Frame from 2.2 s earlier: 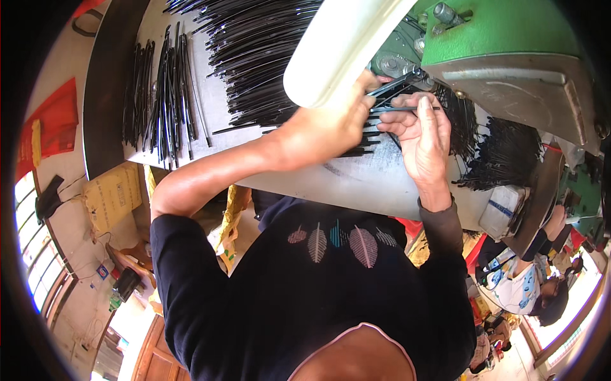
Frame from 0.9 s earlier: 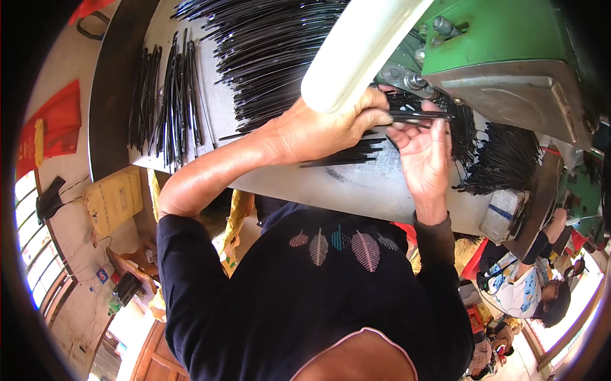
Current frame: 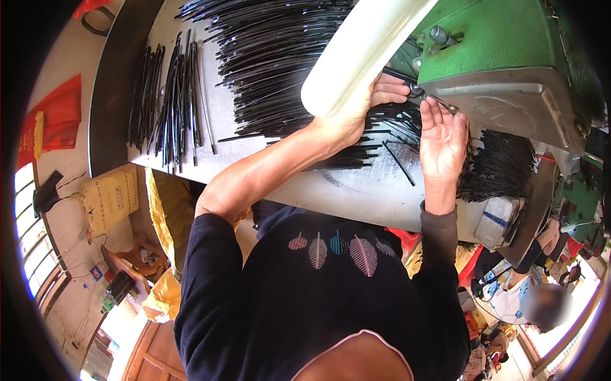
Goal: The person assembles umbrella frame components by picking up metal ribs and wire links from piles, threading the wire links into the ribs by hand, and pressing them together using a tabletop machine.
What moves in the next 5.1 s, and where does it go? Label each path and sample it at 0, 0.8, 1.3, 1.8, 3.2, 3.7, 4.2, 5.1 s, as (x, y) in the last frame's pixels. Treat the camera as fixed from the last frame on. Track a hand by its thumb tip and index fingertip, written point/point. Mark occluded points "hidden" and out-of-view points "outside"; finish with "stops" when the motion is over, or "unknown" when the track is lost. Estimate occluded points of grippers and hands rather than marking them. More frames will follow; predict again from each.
black folding umbrella rib: (403, 78) (404, 82) (378, 65) (409, 166) (360, 146) (361, 149) (371, 149) (369, 151)
short black metal strut: (440, 101) (438, 101) (430, 151) (418, 200) (334, 178) (334, 182) hidden hidden
thin wire link: hidden hidden hidden hidden (412, 172) (408, 174) (403, 170) (378, 184)
left hand: (382, 62)/(387, 69) (384, 65)/(385, 67) (373, 56)/(380, 64) (392, 125)/(394, 131) (398, 105)/(400, 96) (400, 107)/(402, 94) (409, 104)/(415, 90) (408, 112)/(408, 96)
right hand: (466, 116)/(452, 99) (461, 119)/(447, 106) (481, 140)/(454, 132) (487, 123)/(488, 120) (408, 101)/(402, 105) (412, 102)/(405, 105) (423, 101)/(414, 99) (401, 128)/(379, 157)

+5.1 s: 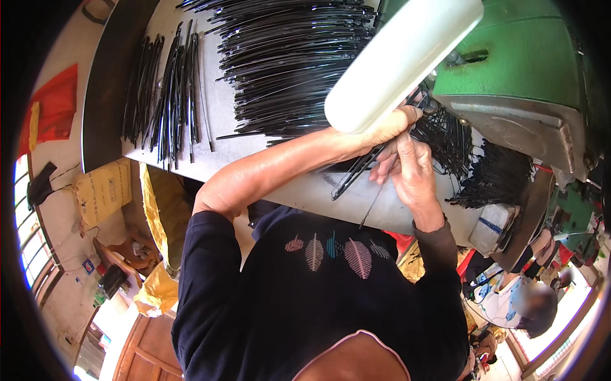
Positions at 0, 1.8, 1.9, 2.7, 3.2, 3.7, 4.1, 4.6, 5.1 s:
short black metal strut: hidden (389, 151) (388, 153) (403, 153) (396, 164) (397, 163) (405, 141) (412, 132) (415, 133)
left hand: (415, 118)/(416, 101) (274, 70)/(275, 49) (306, 102)/(309, 81) (394, 149)/(383, 153) (330, 69)/(324, 52) (321, 44)/(321, 42) (384, 104)/(394, 90) (385, 100)/(394, 88) (386, 105)/(399, 94)
right hand: (406, 134)/(382, 160) (398, 169)/(400, 169) (397, 170)/(398, 170) (394, 169)/(387, 168) (391, 159)/(391, 158) (395, 155)/(393, 153) (401, 131)/(400, 126) (406, 124)/(407, 115) (410, 123)/(413, 116)

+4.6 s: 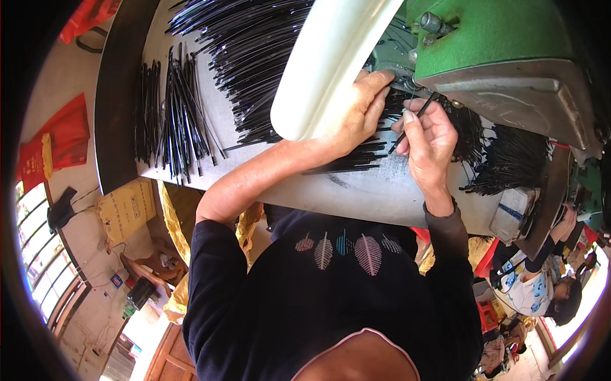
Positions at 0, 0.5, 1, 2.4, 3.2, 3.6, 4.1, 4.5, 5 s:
short black metal strut: (412, 122) (415, 122) (418, 121) (402, 117) (446, 96) stops
black folding umbrella rib: hidden hidden hidden (378, 100) (395, 83) (400, 71) (407, 72) stops
left hand: (379, 93)/(386, 79) (381, 97)/(392, 84) (387, 97)/(394, 87) (366, 110)/(358, 124) (359, 80)/(371, 78) (377, 60)/(388, 64) (379, 61)/(390, 64) (382, 65)/(393, 67) (376, 62)/(389, 64)
right hand: (405, 115)/(405, 105) (409, 113)/(411, 105) (416, 111)/(416, 102) (426, 109)/(405, 107) (475, 112)/(456, 95) (477, 107)/(460, 86) (476, 105)/(460, 85) (478, 108)/(461, 92) (474, 107)/(453, 89)

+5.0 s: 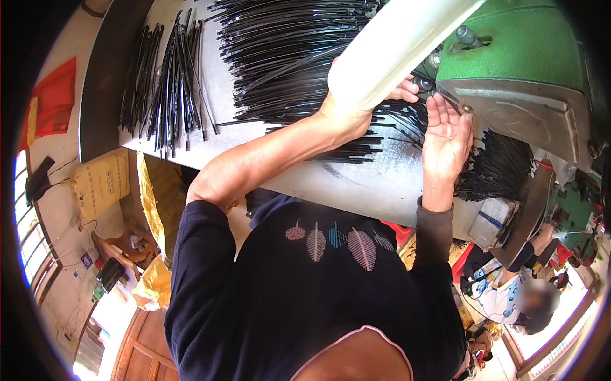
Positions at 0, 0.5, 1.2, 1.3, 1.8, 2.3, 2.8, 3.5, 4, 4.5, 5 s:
short black metal strut: (451, 101) (432, 139) (398, 197) (373, 190) (349, 179) (329, 169) (334, 171) (328, 170) (341, 162) (346, 167) hidden
black folding umbrella rib: (418, 76) (396, 71) (402, 159) (393, 156) (363, 136) (367, 144) (371, 142) (366, 141) (378, 143) (381, 143) (381, 148)
thin wire link: hidden hidden hidden hidden (418, 171) (418, 168) (419, 165) (407, 134) (374, 177) (379, 175) hidden
left hand: (393, 59)/(404, 63) (388, 54)/(393, 62) (404, 115)/(403, 122) (411, 117)/(409, 126) (412, 103)/(410, 104) (411, 101)/(417, 83) (415, 101)/(419, 88) (412, 99)/(416, 86) (421, 102)/(421, 83) (422, 96)/(421, 81) (418, 97)/(418, 88)
right hand: (472, 118)/(455, 98) (466, 117)/(450, 108) (476, 147)/(479, 142) (450, 136)/(452, 128) (418, 101)/(415, 103) (422, 99)/(417, 99) (432, 99)/(422, 97) (437, 95)/(422, 118) (401, 128)/(379, 152) (407, 124)/(382, 146) (412, 121)/(385, 132)

